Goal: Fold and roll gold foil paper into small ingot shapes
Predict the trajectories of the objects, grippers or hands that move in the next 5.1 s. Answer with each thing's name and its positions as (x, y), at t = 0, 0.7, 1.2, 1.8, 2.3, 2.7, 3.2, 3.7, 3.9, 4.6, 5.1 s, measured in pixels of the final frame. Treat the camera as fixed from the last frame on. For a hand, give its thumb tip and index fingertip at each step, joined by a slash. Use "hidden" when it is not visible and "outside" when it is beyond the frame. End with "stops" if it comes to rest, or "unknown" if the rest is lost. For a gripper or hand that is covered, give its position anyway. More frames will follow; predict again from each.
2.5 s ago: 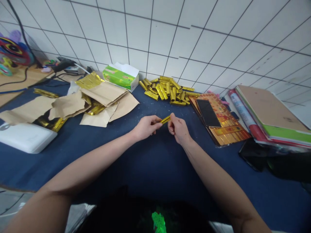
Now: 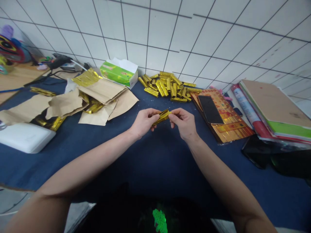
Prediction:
folded gold foil ingot: (162, 117) (162, 119) (163, 119) (165, 119) (165, 122) (167, 122) (168, 119) stops
left hand: (159, 116)/(162, 115) (162, 118)/(166, 115) (162, 117)/(166, 112) (163, 120)/(168, 115) (164, 123)/(173, 116) (162, 127)/(175, 117) (165, 127)/(179, 114) (161, 127)/(178, 116) (160, 128)/(176, 116) (165, 124)/(172, 113) (160, 125)/(170, 113)
right hand: (168, 115)/(169, 116) (170, 119)/(171, 119) (168, 116)/(169, 119) (166, 117)/(168, 120) (169, 114)/(172, 117) (171, 113)/(175, 117) (175, 111)/(177, 115) (173, 112)/(174, 115) (173, 111)/(174, 114) (171, 114)/(173, 116) (171, 115)/(174, 117)

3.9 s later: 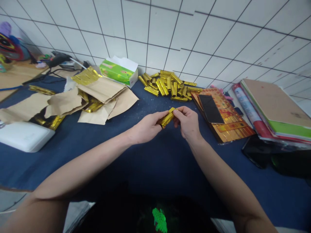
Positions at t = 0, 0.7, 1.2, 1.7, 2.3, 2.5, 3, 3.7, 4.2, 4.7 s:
folded gold foil ingot: (167, 118) (169, 117) (168, 118) (169, 116) (172, 114) (173, 114) (173, 113) (170, 111) (168, 113) (166, 111)
left hand: (161, 127)/(177, 115) (165, 123)/(173, 112) (160, 124)/(170, 112) (157, 123)/(167, 114) (162, 119)/(168, 112) (166, 121)/(168, 112) (163, 113)/(164, 110) (161, 112)/(162, 110) (161, 115)/(165, 109) (158, 113)/(164, 107)
right hand: (173, 110)/(174, 113) (171, 113)/(173, 115) (171, 114)/(174, 117) (172, 113)/(174, 116) (178, 110)/(179, 113) (178, 110)/(180, 113) (178, 111)/(180, 112) (183, 107)/(179, 102) (177, 110)/(177, 105) (178, 110)/(174, 110)

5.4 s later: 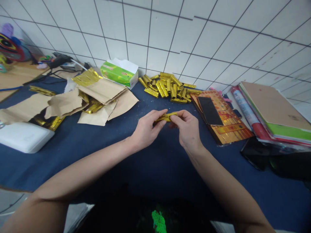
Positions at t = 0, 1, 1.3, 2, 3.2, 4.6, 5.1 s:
folded gold foil ingot: (165, 117) (162, 116) (165, 118) (163, 117) (166, 113) (156, 124) (156, 125)
left hand: (163, 121)/(169, 112) (161, 116)/(165, 111) (162, 119)/(167, 115) (164, 119)/(167, 114) (167, 114)/(167, 106) (154, 121)/(155, 121) (155, 123)/(154, 122)
right hand: (171, 115)/(174, 116) (171, 114)/(172, 116) (168, 117)/(171, 121) (173, 112)/(174, 113) (175, 115)/(176, 112) (160, 123)/(159, 122) (158, 126)/(157, 123)

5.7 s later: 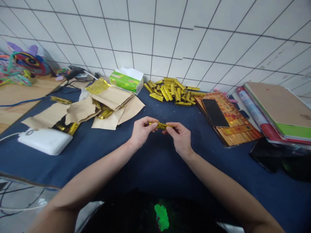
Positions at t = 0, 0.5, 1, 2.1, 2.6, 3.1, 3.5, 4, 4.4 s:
left hand: (159, 123)/(158, 122) (161, 128)/(161, 121) (162, 127)/(160, 124) (163, 129)/(161, 122) (162, 132)/(165, 126) (162, 131)/(165, 127) (161, 133)/(167, 129) (163, 130)/(166, 127) (163, 134)/(166, 125)
right hand: (167, 127)/(166, 124) (165, 129)/(165, 124) (164, 130)/(164, 126) (160, 132)/(162, 129) (162, 132)/(162, 127) (167, 130)/(168, 126) (168, 130)/(166, 131) (168, 128)/(169, 120) (166, 131)/(164, 125)

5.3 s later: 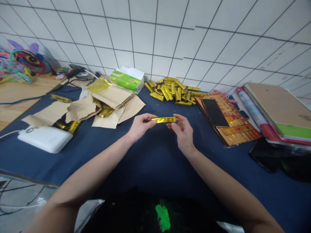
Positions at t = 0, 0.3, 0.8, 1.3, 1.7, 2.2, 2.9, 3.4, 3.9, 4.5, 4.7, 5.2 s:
folded gold foil ingot: (164, 120) (164, 122) (159, 124) (161, 124) (163, 122) (171, 103) (167, 104) (167, 103) (154, 120) (155, 120) (155, 122) (166, 100)
left hand: (159, 122)/(158, 119) (158, 122)/(159, 117) (162, 128)/(161, 123) (161, 126)/(160, 122) (159, 123)/(157, 120) (156, 121)/(155, 122) (156, 121)/(156, 123) (157, 120)/(155, 120) (152, 114)/(150, 112) (154, 115)/(152, 116) (154, 115)/(151, 117) (152, 115)/(152, 117)
right hand: (172, 123)/(174, 116) (171, 123)/(172, 122) (167, 127)/(168, 121) (167, 127)/(167, 123) (171, 123)/(171, 120) (176, 106)/(179, 104) (173, 106)/(175, 101) (169, 106)/(169, 109) (159, 123)/(159, 123) (161, 123)/(158, 123) (160, 124)/(158, 124) (168, 103)/(170, 106)

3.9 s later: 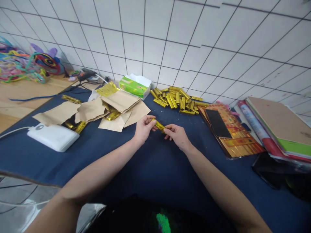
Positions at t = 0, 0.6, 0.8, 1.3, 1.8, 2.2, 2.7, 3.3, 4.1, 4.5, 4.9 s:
folded gold foil ingot: (159, 126) (159, 126) (159, 128) (171, 108) (170, 101) stops
brown-backed gold foil sheet: (121, 100) (121, 100) (121, 100) (121, 100) (121, 100) (121, 100) (121, 100) (166, 129) (167, 135) stops
left hand: (158, 120)/(156, 118) (160, 122)/(157, 122) (159, 121)/(157, 123) (157, 121)/(157, 123) (157, 122)/(159, 124) (160, 132)/(163, 131) (161, 132)/(163, 133) (170, 147)/(173, 136) (162, 142)/(161, 144) (158, 140)/(159, 142) (158, 139)/(157, 140)
right hand: (163, 129)/(163, 130) (165, 130)/(163, 130) (165, 130)/(163, 130) (173, 111)/(174, 113) (169, 104)/(169, 105) (121, 113)/(125, 106) (134, 106)/(133, 107) (185, 144)/(181, 144) (183, 147)/(179, 147) (182, 146)/(179, 145) (182, 147)/(179, 144)

